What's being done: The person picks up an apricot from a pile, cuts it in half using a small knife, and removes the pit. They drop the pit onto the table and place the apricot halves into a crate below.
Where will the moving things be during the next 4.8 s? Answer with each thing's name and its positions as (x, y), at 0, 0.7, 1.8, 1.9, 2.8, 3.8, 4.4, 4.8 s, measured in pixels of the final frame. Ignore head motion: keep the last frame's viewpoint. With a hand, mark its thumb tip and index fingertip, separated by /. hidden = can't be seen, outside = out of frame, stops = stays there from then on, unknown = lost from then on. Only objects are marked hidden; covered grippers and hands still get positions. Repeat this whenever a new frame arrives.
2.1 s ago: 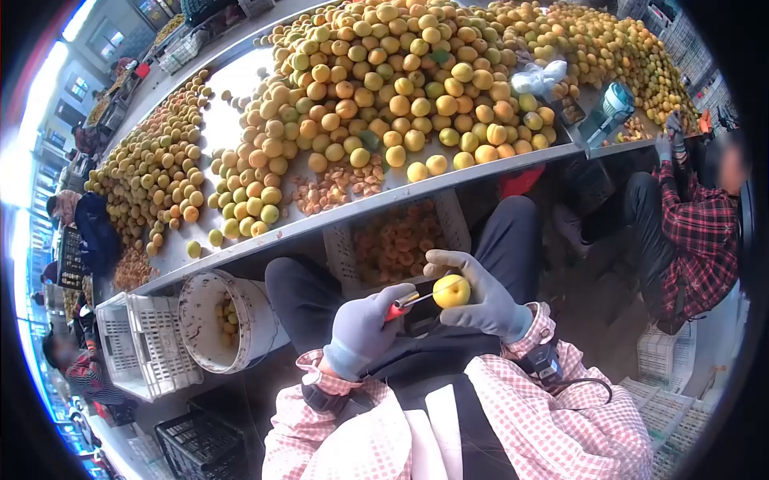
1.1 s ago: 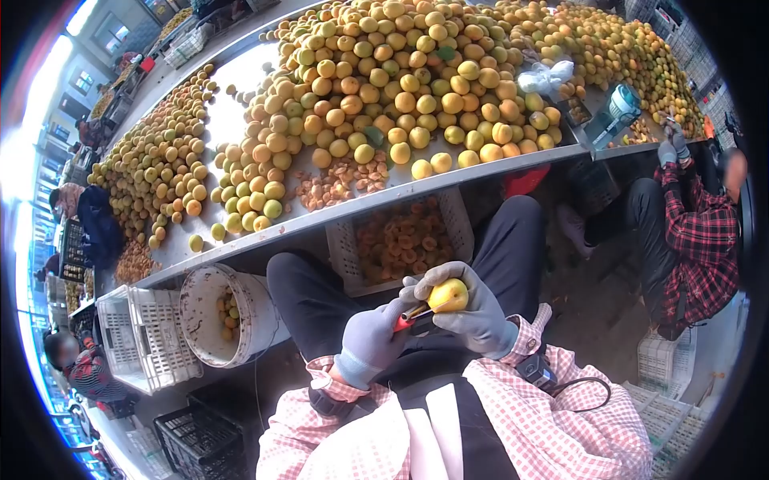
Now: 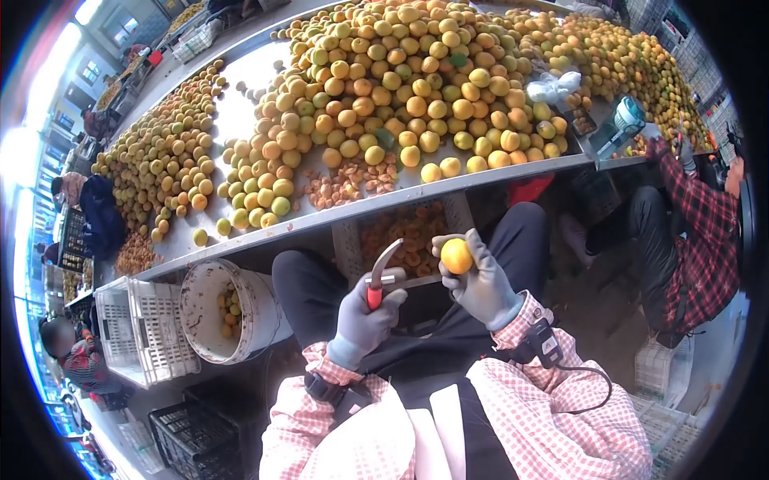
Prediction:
small curved knife with red handle: (376, 283) (422, 286) (432, 275) (426, 265) (414, 242) (436, 262) (397, 234) (366, 227)
yellow apricot: (457, 256) (433, 289) (447, 255) (450, 251) (443, 238) (443, 255) (431, 250) (446, 244)
left hand: (402, 299)/(397, 275) (444, 309)/(422, 245) (461, 279)/(448, 225) (453, 265)/(445, 220) (442, 246)/(439, 225) (451, 285)/(425, 211) (415, 228)/(431, 218) (376, 224)/(382, 228)
right hand: (480, 231)/(445, 234) (430, 262)/(419, 263) (464, 236)/(451, 251) (461, 233)/(448, 243) (456, 221)/(439, 234) (445, 227)/(429, 242) (448, 226)/(436, 235) (460, 211)/(437, 227)

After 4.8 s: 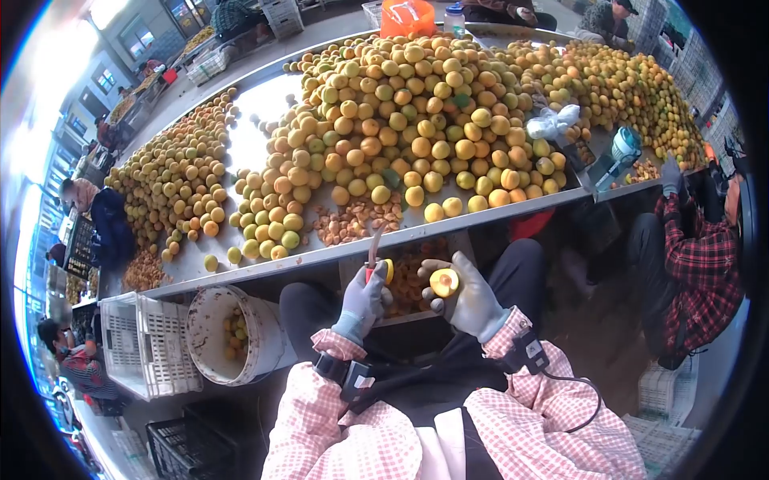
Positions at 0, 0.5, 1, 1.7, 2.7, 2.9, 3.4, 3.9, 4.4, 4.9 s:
small curved knife with red handle: (371, 264) (384, 287) (355, 296) (357, 303) (367, 300) (367, 304) (362, 311) (372, 309) (367, 298) (380, 313)
yellow apricot: (445, 282) (452, 311) (420, 363) (428, 347) (433, 353) (434, 351) (433, 353) (429, 361) (426, 354) (427, 352)
left hand: (380, 262)/(386, 265) (408, 292)/(413, 275) (387, 302)/(408, 282) (360, 281)/(383, 259) (368, 288)/(395, 272) (372, 301)/(400, 289) (367, 311)/(397, 300) (384, 316)/(407, 316) (375, 299)/(400, 305) (404, 315)/(421, 313)
right hand: (458, 251)/(436, 266) (450, 301)/(436, 300) (410, 343)/(393, 349) (413, 355)/(416, 337) (416, 367)/(414, 346) (418, 365)/(412, 346) (417, 368)/(411, 347) (416, 374)/(413, 352) (414, 373)/(408, 348) (407, 365)/(409, 338)

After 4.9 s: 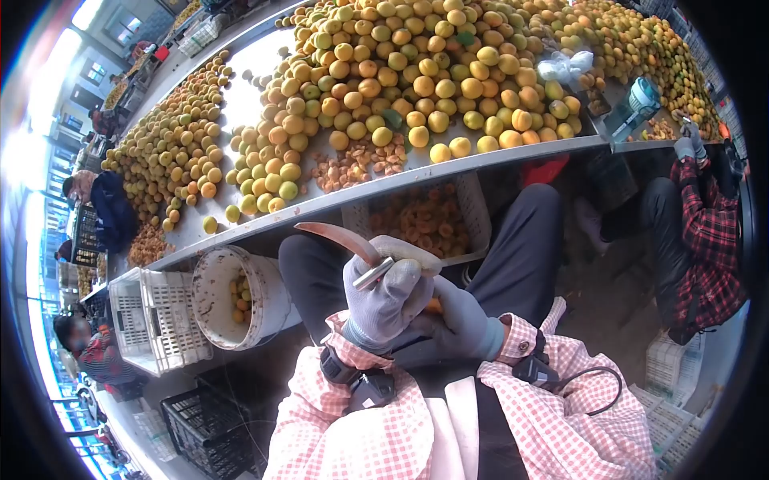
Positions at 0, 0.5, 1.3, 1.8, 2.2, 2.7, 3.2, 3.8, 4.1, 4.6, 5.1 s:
small curved knife with red handle: (375, 260) (376, 233) (349, 223) (280, 224) (413, 245) (402, 258) (355, 238) (355, 254) (361, 264) (362, 280) (347, 272)
yellow apricot: (434, 306) (438, 302) (420, 291) (439, 274) (431, 253) (435, 279) (445, 255) (441, 294) (440, 304) stops
left hand: (403, 262)/(425, 260) (391, 225)/(420, 232) (363, 215)/(394, 218) (270, 199)/(300, 195) (436, 248)/(429, 229) (424, 250)/(438, 238) (367, 226)/(394, 208) (373, 255)/(411, 229) (383, 271)/(419, 246) (401, 288)/(428, 282) (378, 285)/(413, 271)
right hand: (412, 322)/(414, 290) (422, 313)/(418, 279) (418, 276)/(403, 280) (439, 256)/(424, 262) (441, 232)/(437, 241) (449, 263)/(447, 260) (454, 228)/(437, 241) (431, 312)/(422, 278) (428, 324)/(418, 294) (425, 321)/(419, 290) (425, 316)/(424, 285)

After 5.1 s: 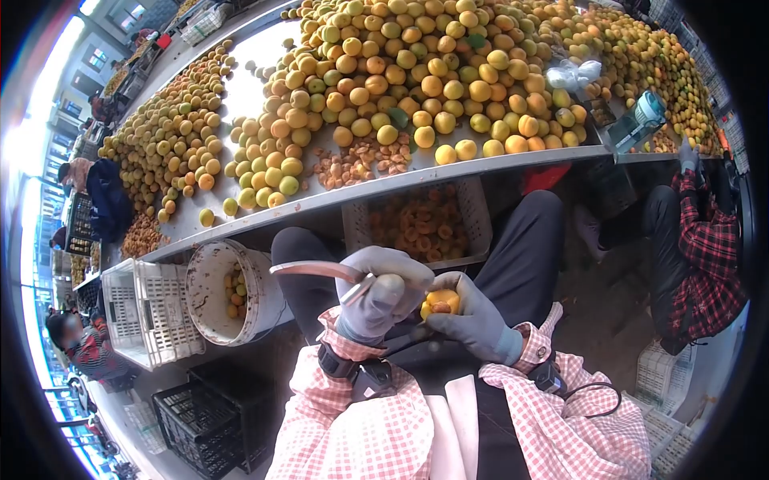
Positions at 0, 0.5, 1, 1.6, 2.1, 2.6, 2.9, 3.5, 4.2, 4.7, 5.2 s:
small curved knife with red handle: (358, 277) (355, 260) (369, 258) (471, 346) (302, 238) (328, 241) (323, 241) (350, 232) (379, 216) (411, 239) (413, 256)
yellow apricot: (441, 305) (439, 301) (435, 299) (441, 282) (445, 269) (407, 183) (405, 204) hidden hidden hidden hidden
yellow-orange apricot: hidden hidden hidden hidden hidden hidden hidden hidden (501, 86) (432, 230) (458, 258)
left hand: (392, 292)/(424, 277) (371, 261)/(401, 258) (386, 255)/(416, 257) (485, 345)/(503, 323) (291, 221)/(319, 227) (324, 226)/(344, 234) (325, 227)/(343, 236) (354, 222)/(368, 234) (397, 216)/(402, 227) (416, 243)/(404, 231) (427, 265)/(428, 259)
right hand: (429, 320)/(428, 289) (424, 319)/(425, 286) (415, 319)/(418, 280) (426, 330)/(415, 308) (446, 227)/(420, 257) (414, 139)/(393, 167) (400, 163)/(389, 191) (383, 141)/(400, 108) (489, 96)/(503, 76) (416, 236)/(413, 211) (444, 280)/(438, 243)

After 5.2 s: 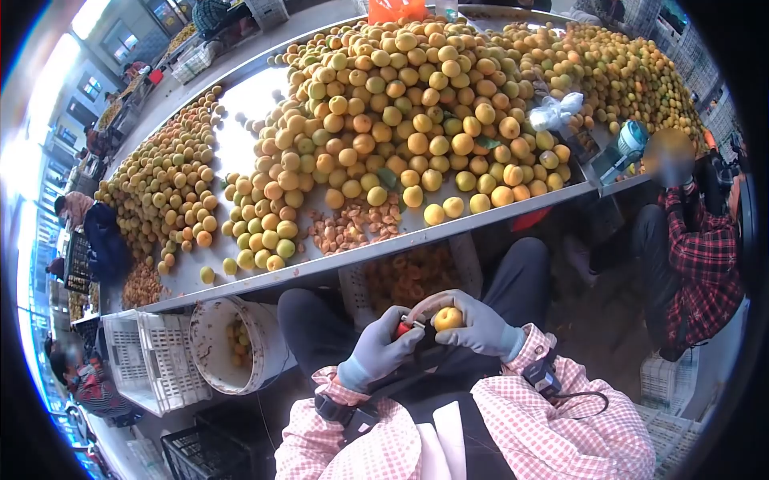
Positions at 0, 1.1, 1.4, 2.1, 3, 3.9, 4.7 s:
small curved knife with red handle: (407, 323) (418, 331) (424, 338) (421, 339) (399, 311) (409, 313) (419, 341)
yellow-orange apricot: (448, 320) (441, 333) (441, 334) (445, 338) (436, 340) (433, 338) (471, 323)
left hand: (420, 331)/(421, 324) (429, 350)/(419, 306) (417, 350)/(417, 315) (432, 357)/(428, 335) (424, 366)/(430, 339) (424, 348)/(428, 334) (433, 351)/(430, 326)
right hand: (436, 341)/(429, 308) (423, 354)/(430, 323) (422, 352)/(430, 322) (432, 354)/(431, 326) (414, 364)/(424, 336) (413, 360)/(423, 336) (459, 348)/(456, 311)

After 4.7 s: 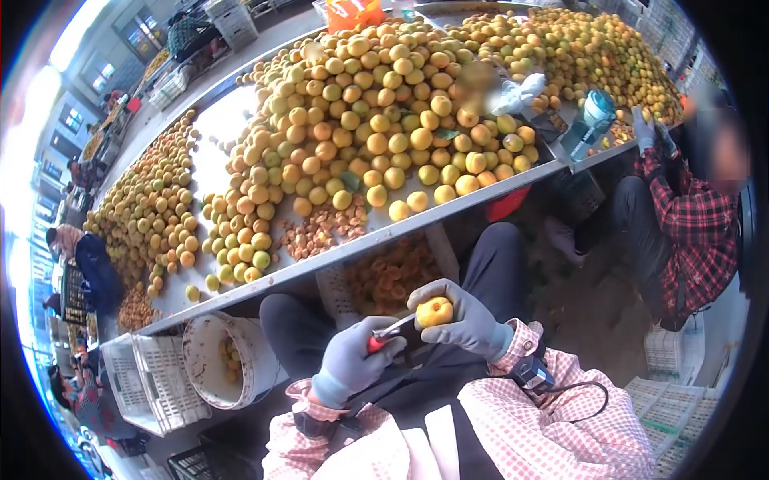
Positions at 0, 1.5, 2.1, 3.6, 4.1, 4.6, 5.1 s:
small curved knife with red handle: (384, 336) (380, 366) (366, 347) (362, 338) (352, 325) (378, 336) (383, 339)
yellow-orange apricot: (434, 313) (394, 351) (383, 323) (373, 318) (395, 322) (400, 345) (397, 339)
left hand: (400, 345)/(394, 319) (389, 369)/(386, 350) (378, 351)/(372, 343) (367, 344)/(360, 340) (385, 345)/(367, 308) (410, 366)/(387, 304) (413, 346)/(400, 305)
right hand: (423, 339)/(417, 302) (387, 373)/(377, 349) (383, 331)/(369, 298) (389, 306)/(369, 304) (399, 295)/(383, 309) (400, 313)/(381, 326) (385, 322)/(384, 318)

